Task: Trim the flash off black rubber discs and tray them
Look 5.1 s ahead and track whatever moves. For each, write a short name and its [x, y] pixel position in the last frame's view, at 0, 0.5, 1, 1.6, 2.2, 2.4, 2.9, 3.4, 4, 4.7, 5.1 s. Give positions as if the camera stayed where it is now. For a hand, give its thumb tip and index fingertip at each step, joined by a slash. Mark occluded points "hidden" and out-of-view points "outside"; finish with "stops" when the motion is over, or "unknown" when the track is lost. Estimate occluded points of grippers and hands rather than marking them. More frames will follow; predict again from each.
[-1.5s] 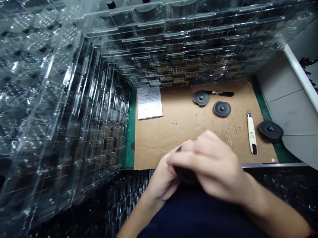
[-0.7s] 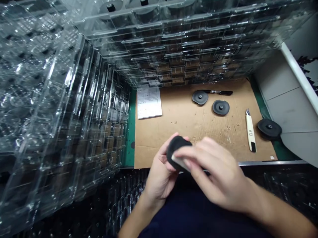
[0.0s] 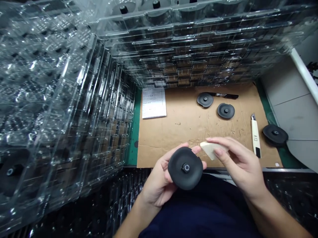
black rubber disc: [185, 168] [188, 173] [194, 179] [192, 174] [187, 166] [191, 167] [189, 167] [188, 165] [197, 173] [198, 189] [201, 191]
cream wedge-shaped pad: [211, 149] [213, 156] [219, 162] [191, 174] [186, 188] [182, 164] [214, 142] [199, 140] [201, 143] stops
left hand: [178, 175]/[187, 145] [191, 182]/[190, 150] [195, 188]/[195, 154] [186, 191]/[190, 150] [192, 178]/[187, 146] [198, 181]/[193, 148] [185, 179]/[187, 145] [173, 167]/[189, 146] [205, 194]/[178, 155] [212, 217]/[182, 144] [216, 224]/[187, 144]
right hand: [215, 152]/[207, 143] [214, 156]/[208, 147] [221, 162]/[215, 151] [215, 181]/[201, 173] [198, 191]/[182, 183] [199, 188]/[183, 177] [214, 144]/[207, 135] [205, 148]/[199, 142] [209, 153]/[204, 144] [214, 200]/[201, 179] [216, 203]/[228, 199]

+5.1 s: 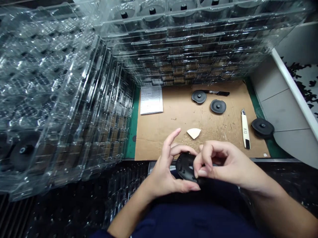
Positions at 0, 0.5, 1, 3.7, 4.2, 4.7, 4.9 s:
black rubber disc: [189, 168] [192, 159] outside hidden [41, 112] stops
black rubber disc: hidden hidden hidden hidden [241, 184] [183, 168] [178, 148]
left hand: [201, 195]/[179, 130] [202, 185]/[189, 138] outside [184, 132]/[181, 126] [177, 180]/[180, 170] [182, 187]/[182, 146] [177, 154]/[177, 132]
right hand: [200, 175]/[211, 172] [212, 151]/[209, 150] unknown

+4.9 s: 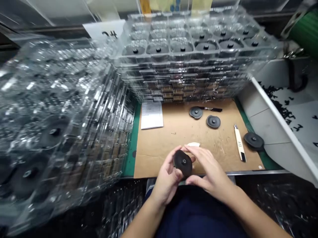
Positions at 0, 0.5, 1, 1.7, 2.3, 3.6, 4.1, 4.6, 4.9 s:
cream wedge-shaped pad: [194, 145] [191, 142] [181, 135] [177, 147] hidden [181, 191] [207, 179] [201, 162] [199, 157]
black rubber disc: [183, 163] [172, 139] [173, 139] [173, 140] [172, 141] [179, 174] [198, 186] [195, 181] [194, 179]
left hand: [184, 170]/[181, 147] [170, 143]/[168, 135] [172, 143]/[169, 135] [172, 143]/[169, 135] [173, 142]/[170, 134] [186, 186]/[180, 158] [194, 207]/[192, 163] unknown
right hand: [187, 178]/[188, 146] [192, 144]/[188, 139] [181, 140]/[177, 140] [180, 142]/[175, 142] [178, 140]/[173, 140] [187, 187]/[176, 184] [211, 190]/[201, 185] [202, 173]/[191, 171] [200, 156]/[196, 152]

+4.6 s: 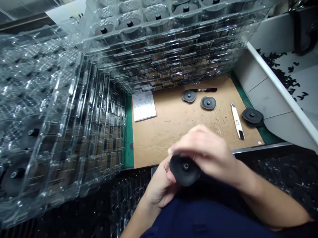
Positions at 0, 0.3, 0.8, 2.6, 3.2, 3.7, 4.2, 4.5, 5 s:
cream wedge-shaped pad: [194, 146] [194, 142] hidden [147, 158] [191, 146] [156, 147] [162, 157] [179, 146] [195, 138]
black rubber disc: [182, 166] [181, 163] [178, 160] [169, 162] [169, 157] [166, 154] [173, 163] [175, 159] [172, 160]
right hand: [187, 156]/[175, 156] [194, 141]/[190, 137] [192, 149]/[187, 149] [167, 156]/[154, 155] [192, 146]/[186, 143] [168, 158]/[156, 150] [174, 162]/[159, 163] [184, 146]/[171, 148] [196, 141]/[190, 136]

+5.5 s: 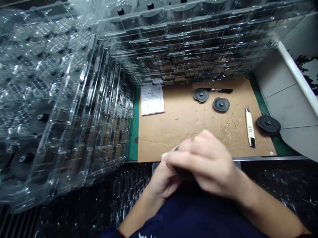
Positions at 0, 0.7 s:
cream wedge-shaped pad: [165, 157] [177, 156]
black rubber disc: [183, 156] [183, 147]
right hand: [191, 156]/[175, 156] [191, 165]/[177, 155]

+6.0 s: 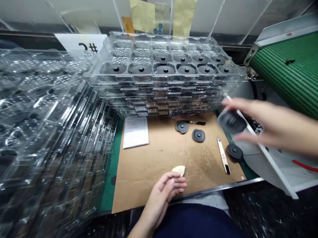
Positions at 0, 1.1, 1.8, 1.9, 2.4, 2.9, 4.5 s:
cream wedge-shaped pad: [179, 171] hidden [189, 175] [160, 198] [190, 187] hidden [167, 175]
black rubber disc: [232, 123] [158, 179] [168, 192] [169, 187] [180, 191] [181, 203] [171, 187]
left hand: [175, 179]/[180, 178] [148, 185]/[155, 167] [163, 207]/[166, 173] [169, 206]/[166, 174] [177, 211]/[176, 172] [180, 202]/[182, 176] [171, 186]/[167, 166]
right hand: [236, 133]/[228, 102] [177, 191]/[171, 188] [188, 188]/[182, 173] [174, 207]/[162, 195] [196, 193]/[186, 185] [185, 196]/[171, 194] [178, 187]/[167, 180]

